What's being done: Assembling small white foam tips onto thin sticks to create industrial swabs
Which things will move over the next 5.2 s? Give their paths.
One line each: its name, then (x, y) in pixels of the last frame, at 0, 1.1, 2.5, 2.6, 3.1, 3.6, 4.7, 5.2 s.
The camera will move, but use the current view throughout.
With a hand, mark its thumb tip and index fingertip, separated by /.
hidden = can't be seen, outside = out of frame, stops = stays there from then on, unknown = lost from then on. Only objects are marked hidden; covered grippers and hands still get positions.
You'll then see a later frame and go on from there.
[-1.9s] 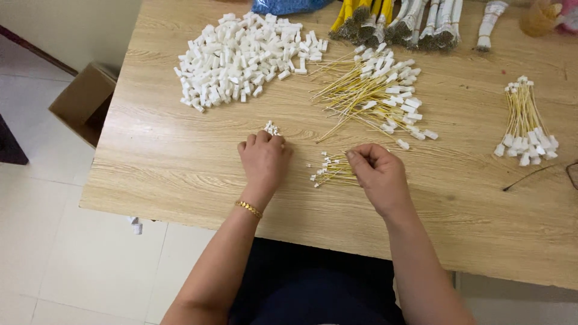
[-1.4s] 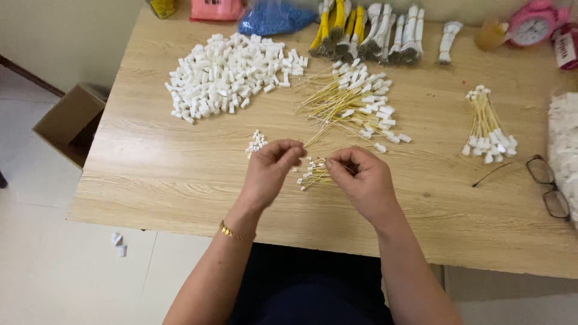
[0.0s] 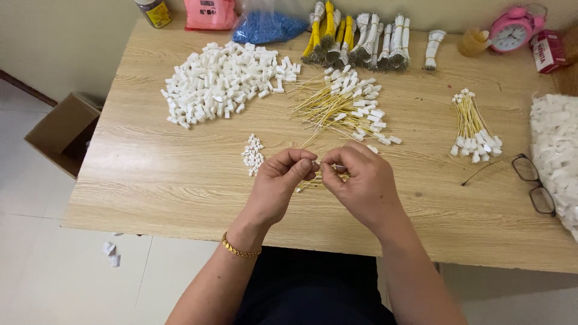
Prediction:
thin yellow-white stick with white end: hidden hidden hidden hidden hidden hidden (334, 119) (340, 95)
left hand: (309, 160)/(313, 154) (310, 161)/(315, 156) (310, 164)/(313, 159) (310, 164)/(313, 160) (310, 164)/(313, 160) (313, 165)/(316, 160) (297, 175)/(300, 170) (290, 156)/(289, 142)
right hand: (322, 164)/(322, 166) (327, 167)/(329, 165) (324, 171)/(328, 171) (325, 169)/(330, 170) (327, 169)/(331, 173) (327, 167)/(333, 175) (342, 117)/(338, 116) (355, 91)/(355, 84)

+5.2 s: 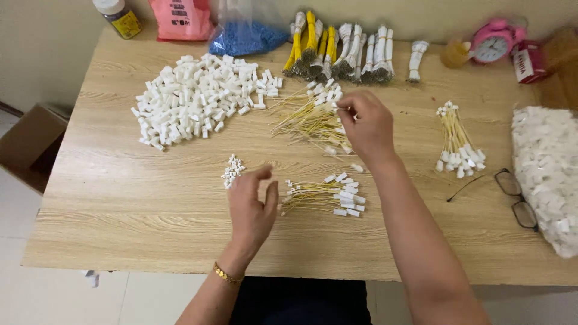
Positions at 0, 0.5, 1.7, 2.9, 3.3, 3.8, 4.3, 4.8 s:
thin yellow-white stick with white end: (323, 116) (314, 171) (307, 200) (326, 212) (325, 217) (325, 218) (316, 210) (321, 212)
left hand: (273, 183)/(271, 169) (309, 198)/(302, 164) (295, 217)/(292, 215) (291, 198)/(296, 191) (289, 205)/(295, 195) (293, 207)/(298, 199) (288, 200)/(293, 191) (290, 202)/(293, 197)
right hand: (339, 110)/(338, 104) (326, 180)/(326, 188) (313, 191)/(308, 194) (310, 209)/(314, 211) (311, 216)/(312, 226) (308, 218)/(313, 225) (307, 219)/(302, 220) (308, 214)/(312, 224)

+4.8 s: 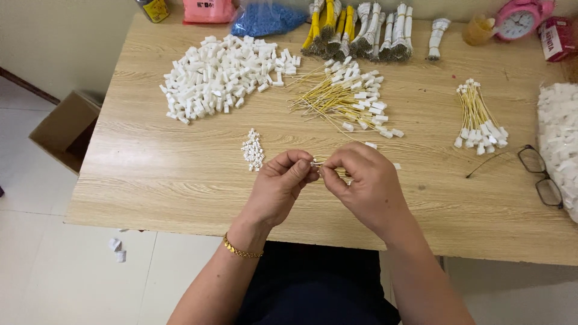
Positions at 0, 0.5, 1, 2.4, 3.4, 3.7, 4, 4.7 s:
thin yellow-white stick with white end: hidden hidden hidden (342, 160) (329, 155) (328, 154) (329, 147) (336, 166)
left hand: (307, 162)/(309, 159) (311, 163)/(312, 158) (314, 158)/(316, 155) (304, 162)/(307, 164) (269, 146)/(263, 130) (255, 135)/(254, 134) (278, 129)/(276, 129) (309, 154)/(315, 161)
right hand: (323, 165)/(327, 173) (325, 162)/(328, 171) (326, 159)/(330, 158) (367, 165)/(368, 151) (323, 157)/(324, 158) (324, 156)/(322, 156) (325, 150)/(324, 147) (328, 166)/(329, 167)

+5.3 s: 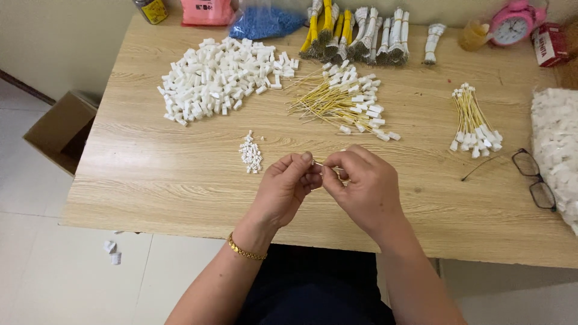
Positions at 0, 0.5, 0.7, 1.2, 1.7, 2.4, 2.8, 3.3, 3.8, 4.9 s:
thin yellow-white stick with white end: (332, 168) (333, 165) (323, 160) (325, 162) (328, 162) (326, 161) (320, 162) hidden hidden hidden
thin yellow-white stick with white end: hidden hidden hidden hidden hidden hidden hidden (329, 118) (328, 118) (311, 165)
left hand: (308, 156)/(309, 163) (312, 156)/(311, 164) (304, 151)/(303, 159) (302, 154)/(305, 149) (307, 155)/(307, 150) (308, 157)/(305, 152) (308, 161)/(305, 156) (299, 164)/(300, 159) (297, 150)/(296, 136) (302, 167)/(306, 167)
right hand: (326, 166)/(325, 169) (324, 164)/(325, 166) (325, 159)/(319, 157) (323, 165)/(324, 169) (328, 161)/(332, 167) (325, 160)/(328, 168) (320, 163)/(321, 169) (356, 137)/(358, 132) (336, 129)/(341, 123) (317, 163)/(314, 160)

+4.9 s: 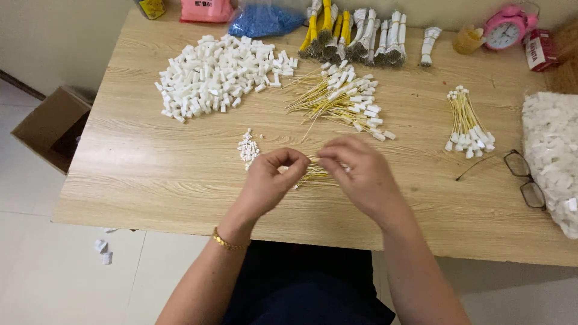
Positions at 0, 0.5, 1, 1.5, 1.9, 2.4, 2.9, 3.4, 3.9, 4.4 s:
thin yellow-white stick with white end: (314, 161) (315, 166) (322, 152) (331, 163) (334, 172) (331, 168) (324, 161) (332, 164) (334, 163) (337, 163)
left hand: (305, 163)/(308, 163) (308, 178)/(306, 175) (262, 135)/(259, 136) (301, 156)/(305, 151) (306, 164)/(311, 158) (310, 163)/(311, 158) (302, 156)/(306, 150) (307, 159)/(310, 153) (308, 159)/(312, 153) (310, 163)/(313, 157)
right hand: (321, 158)/(317, 156) (317, 163)/(317, 168) (316, 156)/(315, 151) (321, 163)/(322, 163) (326, 169)/(327, 173) (320, 164)/(322, 167) (319, 165)/(316, 164) (327, 163)/(330, 167) stops

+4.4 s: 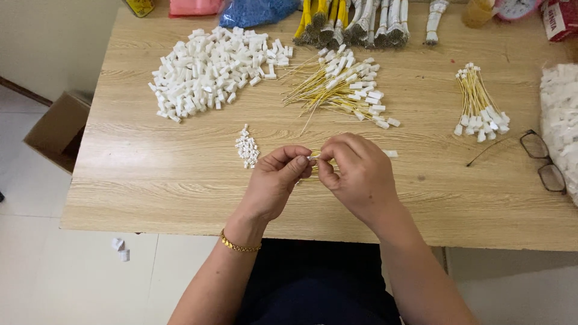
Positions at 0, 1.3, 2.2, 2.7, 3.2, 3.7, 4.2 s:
thin yellow-white stick with white end: hidden (325, 85) (331, 161) (309, 166) (322, 149) (321, 142) (327, 161)
left hand: (306, 159)/(309, 152) (331, 89)/(330, 82) (285, 170)/(289, 170) (305, 170)/(304, 172) (249, 130)/(238, 123) (254, 121)/(249, 120) (299, 149)/(306, 146)
right hand: (325, 154)/(326, 162) (346, 127)/(347, 116) (379, 153)/(379, 142) (310, 168)/(307, 170) (317, 149)/(318, 149) (313, 147)/(315, 143) (317, 162)/(318, 159)

